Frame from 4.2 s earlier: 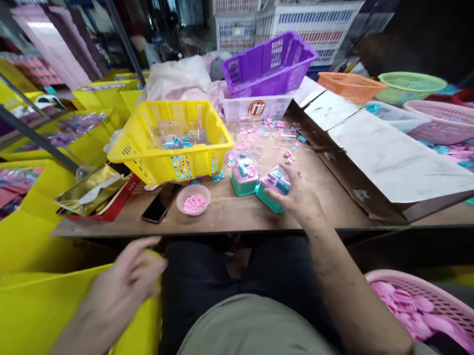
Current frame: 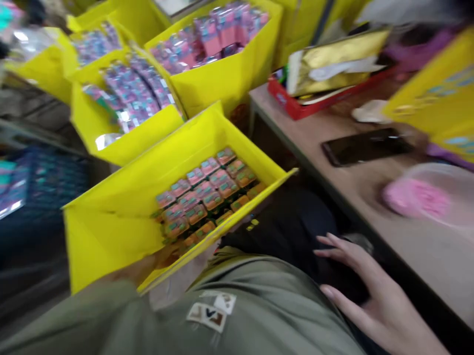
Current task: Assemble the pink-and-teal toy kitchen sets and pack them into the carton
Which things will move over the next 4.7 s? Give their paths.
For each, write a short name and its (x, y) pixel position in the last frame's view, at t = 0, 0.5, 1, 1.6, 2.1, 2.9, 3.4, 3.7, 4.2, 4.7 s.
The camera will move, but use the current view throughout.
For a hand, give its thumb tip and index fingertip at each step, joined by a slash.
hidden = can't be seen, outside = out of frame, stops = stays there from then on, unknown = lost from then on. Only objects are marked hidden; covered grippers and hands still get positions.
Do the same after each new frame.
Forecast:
right hand: (316, 272)/(319, 234) (320, 274)/(319, 244) outside outside outside unknown

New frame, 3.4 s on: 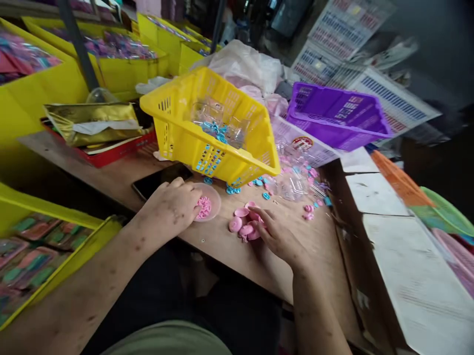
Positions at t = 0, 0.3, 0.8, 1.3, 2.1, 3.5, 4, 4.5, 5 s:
handful of pink oval toy dishes: (246, 223) (273, 228) stops
left hand: (200, 205)/(201, 203) (196, 205)/(196, 203) (214, 196)/(212, 193) (270, 210)/(269, 205) (276, 199)/(270, 195) (273, 207)/(279, 200) (274, 208)/(274, 204) (277, 209)/(272, 205) (281, 208)/(270, 203)
right hand: (256, 220)/(249, 208) (258, 217)/(254, 204) (264, 218)/(257, 215) (266, 212)/(262, 214) (278, 209)/(269, 208) (279, 217)/(277, 216) (282, 218)/(276, 217) (280, 217)/(275, 216) (285, 218)/(278, 215)

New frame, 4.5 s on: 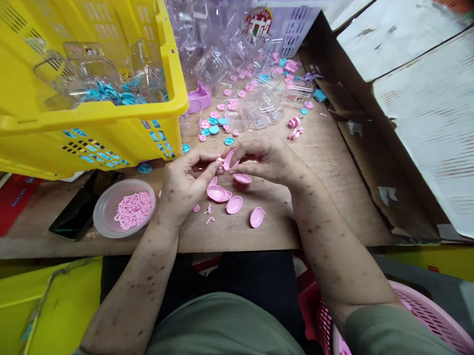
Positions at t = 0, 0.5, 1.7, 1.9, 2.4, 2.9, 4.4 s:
pink oval toy dish: (230, 160) (229, 160) (250, 147) stops
pink oval toy dish: (242, 178) (242, 178) (240, 175) (236, 162) (227, 176) (220, 178) (218, 175)
left hand: (226, 163)/(221, 159) (226, 160)/(218, 158) (205, 171)/(211, 167) (207, 204)/(209, 201) (198, 199)/(206, 197) (210, 182)/(216, 182) (216, 174)/(211, 164)
right hand: (228, 175)/(232, 172) (229, 175)/(232, 170) (234, 182)/(243, 181) (229, 168)/(238, 167) (221, 185)/(226, 180) (216, 185)/(215, 182) (217, 184)/(223, 179)

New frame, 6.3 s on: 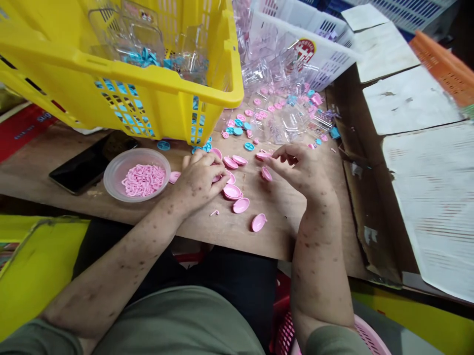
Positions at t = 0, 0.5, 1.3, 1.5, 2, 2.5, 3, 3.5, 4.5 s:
pink oval toy dish: (232, 191) (232, 191) (238, 192) (267, 155) (253, 171) (263, 183) (245, 175) (243, 170) (242, 176)
left hand: (227, 177)/(226, 180) (229, 177)/(230, 180) (229, 168)/(235, 164) (230, 163)/(225, 154) (236, 163)/(231, 153) (239, 164)/(232, 157) (236, 165)/(231, 158) (239, 166)/(234, 163) (240, 170)/(236, 168)
right hand: (261, 164)/(267, 166) (239, 194)/(240, 187) (235, 197)/(238, 192) (259, 160)/(254, 161) (247, 181)/(249, 181) (264, 184)/(254, 162) (245, 186)/(249, 170) (237, 189)/(246, 178) (237, 188)/(241, 188)

